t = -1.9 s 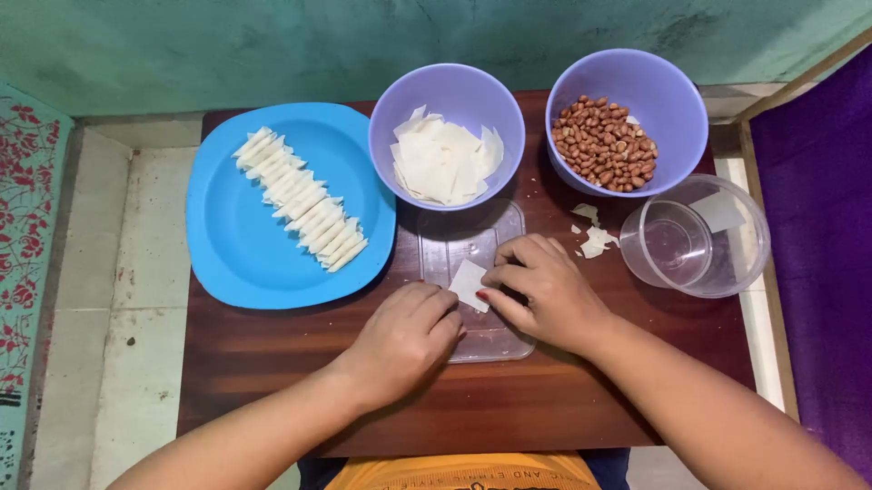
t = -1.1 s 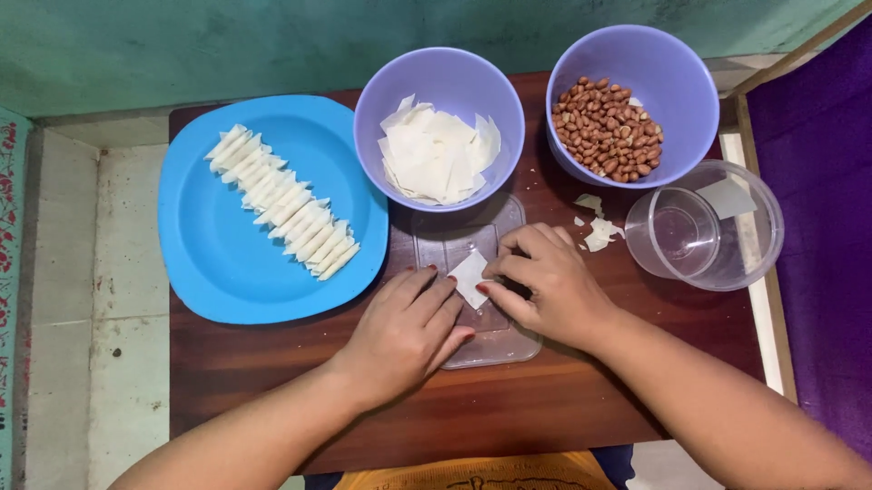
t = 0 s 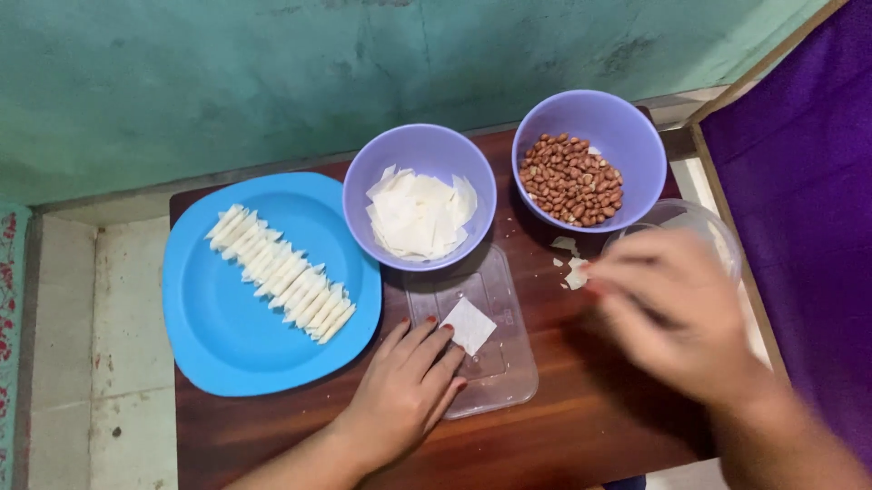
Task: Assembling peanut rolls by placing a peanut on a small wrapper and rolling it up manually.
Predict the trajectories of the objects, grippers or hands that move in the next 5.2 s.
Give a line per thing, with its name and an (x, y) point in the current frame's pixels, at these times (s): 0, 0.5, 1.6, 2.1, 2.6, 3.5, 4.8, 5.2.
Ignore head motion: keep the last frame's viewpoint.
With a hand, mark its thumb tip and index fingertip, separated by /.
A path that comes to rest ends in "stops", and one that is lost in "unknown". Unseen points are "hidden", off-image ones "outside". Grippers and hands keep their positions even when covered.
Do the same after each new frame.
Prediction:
reddish-brown peanut: hidden hidden hidden (542, 273) (469, 344) (469, 341) hidden hidden
left hand: (463, 375)/(461, 352) (466, 379)/(464, 354) (465, 378)/(465, 355) (456, 364)/(454, 346) (468, 363)/(465, 348) (470, 353)/(467, 341) (465, 347)/(462, 342) (463, 354)/(464, 346)
right hand: (602, 287)/(588, 273) (595, 170)/(589, 162) (558, 180)/(548, 171) (552, 280)/(546, 276) (478, 344)/(483, 343) stops

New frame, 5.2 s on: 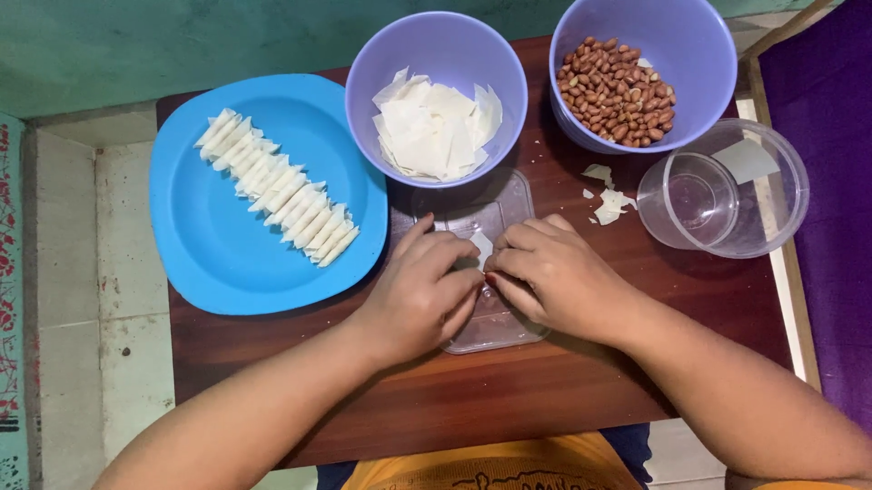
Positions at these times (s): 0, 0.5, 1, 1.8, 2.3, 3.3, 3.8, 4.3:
right hand: (494, 278)/(500, 274) (506, 275)/(502, 271) (515, 267)/(501, 267) (505, 267)/(499, 261) (501, 278)/(501, 264) (500, 275)/(501, 263) (496, 271)/(501, 265) (514, 258)/(501, 256)

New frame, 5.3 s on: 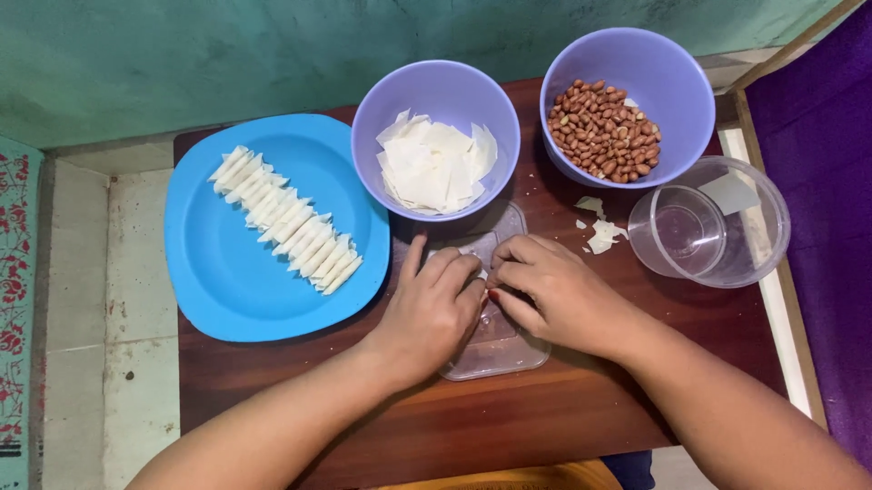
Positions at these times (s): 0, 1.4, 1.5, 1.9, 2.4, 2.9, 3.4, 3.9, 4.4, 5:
small white square wrapper: (484, 279) (491, 285) (489, 297) (493, 320) (499, 308) (503, 299) (490, 301) (498, 299) (412, 262) (249, 211)
left hand: (483, 294)/(483, 282) (484, 291)/(480, 284) (484, 300)/(480, 296) (478, 324)/(483, 330) (477, 317)/(486, 315) (486, 328)/(505, 313) (485, 310)/(492, 283) (480, 314)/(491, 293) (389, 280)/(416, 263) (267, 209)/(276, 203)
right hand: (496, 295)/(502, 289) (500, 297)/(484, 273) (501, 306)/(482, 279) (491, 327)/(481, 319) (493, 316)/(493, 313) (492, 307)/(491, 306) (491, 314)/(484, 297) (494, 306)/(488, 304) (499, 300)/(486, 284) (497, 300)/(485, 289)

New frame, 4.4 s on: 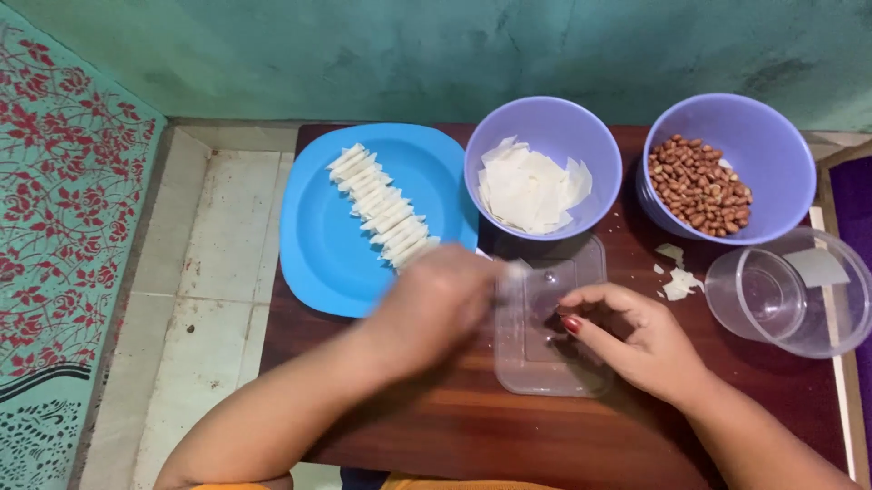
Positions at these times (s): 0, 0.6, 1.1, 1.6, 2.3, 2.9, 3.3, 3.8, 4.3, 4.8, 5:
small white square wrapper: (507, 271) (358, 201) (361, 203) (361, 203) hidden hidden hidden hidden hidden hidden hidden
small white square wrapper: hidden hidden hidden hidden hidden hidden hidden (525, 176) (529, 186) (558, 189) (577, 270)
left hand: (483, 284)/(510, 273) (374, 202)/(381, 198) (376, 203)/(384, 203) (370, 201)/(384, 205) (378, 203)/(385, 204) (489, 187)/(500, 189) (494, 180)/(508, 181) (530, 154)/(526, 151) (539, 159)/(538, 155) (549, 174)/(569, 150) (576, 254)/(596, 225)
right hand: (574, 324)/(562, 307) (574, 323)/(562, 311) (570, 321)/(558, 311) (574, 320)/(558, 313) (574, 318)/(558, 313) (560, 331)/(550, 323) (563, 331)/(553, 323) (564, 332)/(557, 329) (566, 329)/(560, 328) (568, 319)/(553, 304) (582, 322)/(603, 238)

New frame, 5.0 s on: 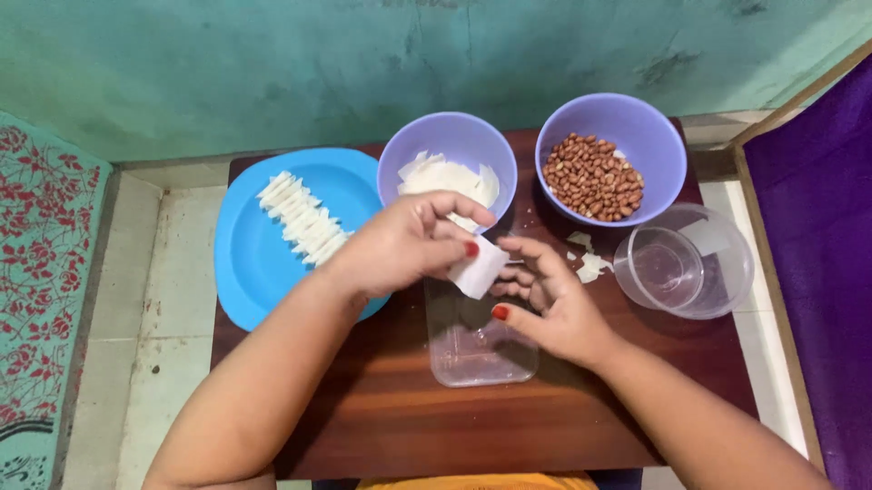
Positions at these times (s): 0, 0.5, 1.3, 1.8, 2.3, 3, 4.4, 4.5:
small white square wrapper: (478, 267) (478, 319) (475, 308) stops
left hand: (473, 252)/(491, 224) (434, 315)/(447, 298) (455, 361)/(454, 363) (483, 362)/(475, 353) (478, 355)/(475, 343) (478, 351)/(475, 333) stops
right hand: (491, 313)/(503, 234) (501, 292)/(490, 276) (517, 300)/(487, 299) (510, 316)/(488, 306) (545, 298)/(534, 290) (567, 203)/(548, 178) (594, 185)/(569, 158) (605, 172)/(581, 151)

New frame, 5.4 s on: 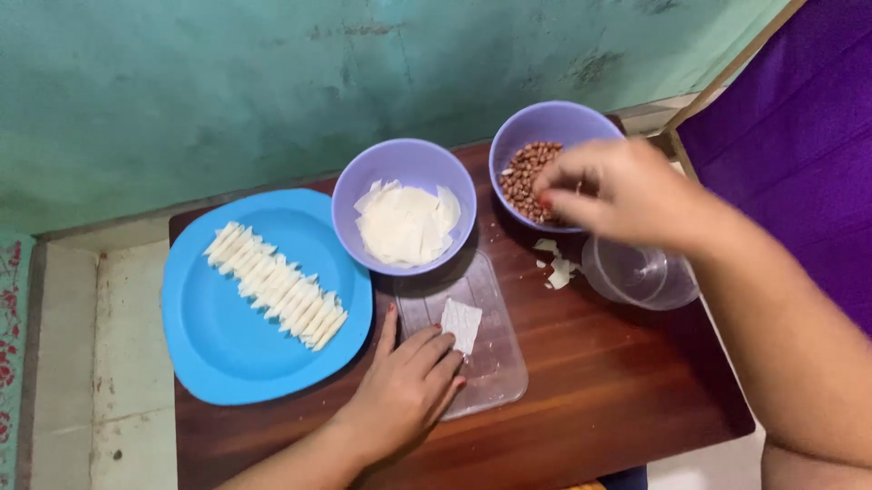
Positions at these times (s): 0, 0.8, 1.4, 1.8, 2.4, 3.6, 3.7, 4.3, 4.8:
reddish-brown peanut: (538, 195) (464, 344) (463, 345) (467, 344) hidden hidden hidden hidden hidden
left hand: (461, 378)/(458, 355) (463, 362)/(457, 344) (462, 356)/(459, 342) (462, 350)/(461, 346) (464, 349)/(461, 346) (463, 344)/(462, 340) stops
right hand: (546, 199)/(535, 201) (479, 347)/(470, 341) (473, 346)/(473, 344) (480, 345)/(476, 344) (478, 350)/(477, 345) (477, 342)/(475, 338) (478, 342)/(476, 338) (493, 327)/(479, 328) (497, 325)/(477, 328)

